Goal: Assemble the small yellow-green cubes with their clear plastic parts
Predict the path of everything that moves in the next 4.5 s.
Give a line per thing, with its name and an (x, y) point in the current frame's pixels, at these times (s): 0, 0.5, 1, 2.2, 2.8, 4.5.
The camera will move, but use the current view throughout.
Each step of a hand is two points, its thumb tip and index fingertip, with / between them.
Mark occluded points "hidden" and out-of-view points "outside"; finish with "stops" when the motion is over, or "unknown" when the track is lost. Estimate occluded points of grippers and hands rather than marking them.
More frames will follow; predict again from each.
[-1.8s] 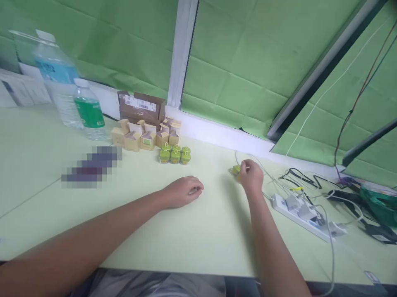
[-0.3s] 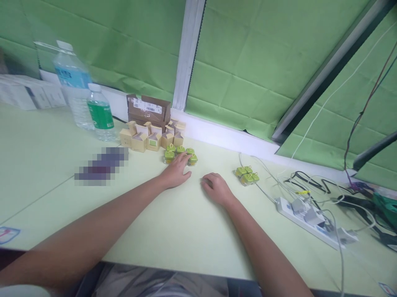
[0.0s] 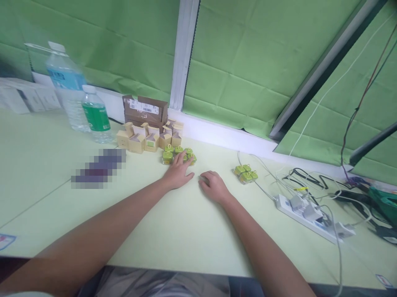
yellow-green cube: (192, 159) (198, 162) (201, 163) (207, 174) (202, 181) (212, 179)
yellow-green cube: hidden (189, 162) (192, 166) (195, 176) (190, 168) (187, 164)
left hand: (193, 173)/(193, 158) (195, 177)/(199, 162) (198, 174)/(195, 155) (199, 185)/(203, 169) (194, 170)/(196, 160) (203, 185)/(198, 176)
right hand: (202, 181)/(200, 178) (199, 179)/(205, 164) (203, 175)/(207, 163) (205, 173)/(207, 167) (203, 175)/(199, 177) (209, 170)/(209, 173)

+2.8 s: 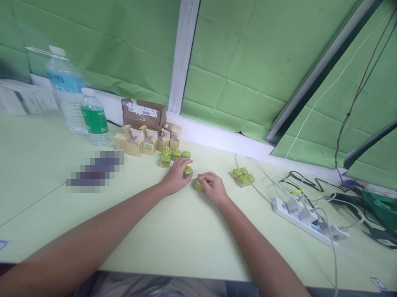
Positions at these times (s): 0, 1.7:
yellow-green cube: (200, 184) (209, 182)
left hand: (191, 173)/(194, 163) (201, 188)/(196, 179)
right hand: (200, 178)/(196, 180) (206, 173)/(207, 176)

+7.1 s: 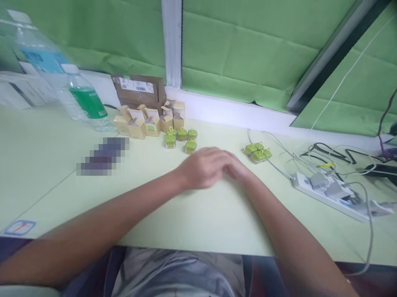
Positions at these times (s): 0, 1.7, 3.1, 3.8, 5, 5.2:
yellow-green cube: hidden (207, 165) (196, 159) (198, 162) stops
white round insert: hidden hidden (214, 166) (215, 158) hidden hidden
left hand: (223, 176)/(234, 172) (206, 172)/(218, 158) (204, 162)/(201, 156) (206, 165)/(203, 159) (204, 168)/(208, 160) (202, 168)/(210, 157)

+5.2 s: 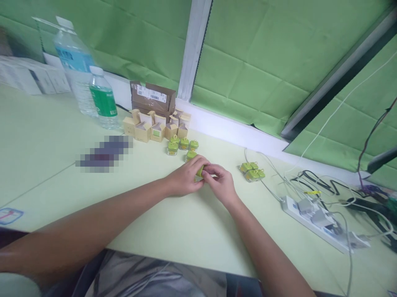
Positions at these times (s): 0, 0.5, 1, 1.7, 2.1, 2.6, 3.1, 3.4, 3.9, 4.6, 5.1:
yellow-green cube: (200, 172) (208, 167) (209, 167) (208, 170) (209, 170) (206, 171) (195, 156) (189, 153) (190, 156) (189, 164) hidden
left hand: (202, 179)/(211, 170) (201, 170)/(208, 165) (202, 168)/(206, 167) (201, 169)/(205, 172) (201, 170)/(205, 173) (208, 179)/(214, 168) (201, 164)/(199, 151) (196, 159)/(193, 147) (193, 162)/(193, 153) (188, 166)/(190, 165) (192, 162)/(195, 157)
right hand: (203, 173)/(202, 172) (208, 168)/(207, 166) (208, 169)/(207, 167) (206, 172)/(205, 169) (206, 172)/(206, 172) (209, 175)/(210, 176) (221, 164)/(223, 167) (212, 174)/(211, 173) (209, 180)/(206, 180) (209, 182)/(208, 185) (210, 183)/(210, 186)

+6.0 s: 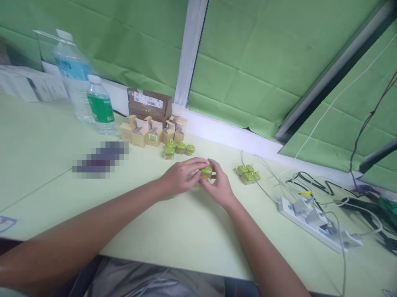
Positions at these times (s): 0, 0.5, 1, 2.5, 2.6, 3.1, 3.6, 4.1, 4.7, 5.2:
yellow-green cube: (207, 172) (203, 171) (192, 162) (195, 180) (196, 181) (193, 177) (190, 173) (192, 175) (196, 178) (190, 165)
white round insert: hidden hidden hidden hidden hidden hidden hidden hidden (205, 168) (214, 166)
left hand: (199, 173)/(210, 167) (197, 161)/(197, 161) (191, 157)/(192, 157) (198, 186)/(211, 173) (196, 186)/(210, 175) (195, 178)/(209, 167) (194, 177)/(205, 177) (191, 175)/(204, 178) (203, 168)/(208, 170) (194, 155)/(197, 161)
right hand: (200, 178)/(206, 161) (197, 180)/(201, 169) (211, 172)/(217, 164) (204, 183)/(197, 178) (203, 183)/(197, 180) (200, 181)/(196, 170) (200, 180)/(193, 169) (197, 180)/(191, 167) (203, 174)/(207, 166) (211, 169)/(216, 165)

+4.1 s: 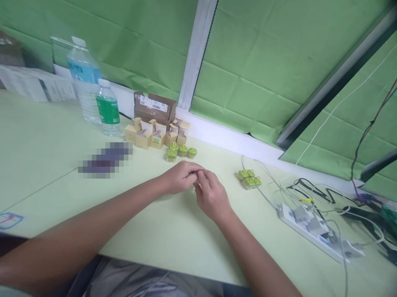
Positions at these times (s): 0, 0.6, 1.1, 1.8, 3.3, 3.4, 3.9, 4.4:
yellow-green cube: (195, 178) (199, 181) (193, 168) (195, 170) (195, 175) (196, 173) (201, 169) (201, 170)
white round insert: hidden (208, 171) (216, 170) (204, 170) hidden hidden hidden hidden
left hand: (194, 178)/(206, 182) (206, 171)/(210, 173) (197, 158)/(199, 164) (198, 161)/(200, 166) (199, 164)/(204, 171) (197, 161)/(203, 169) (200, 162)/(195, 175) (199, 164)/(193, 175)
right hand: (199, 184)/(194, 170) (205, 177)/(209, 169) (213, 173)/(218, 168) (205, 174)/(206, 168) (194, 182)/(193, 177) (196, 181)/(193, 179) (201, 179)/(198, 176) (200, 178)/(196, 177)

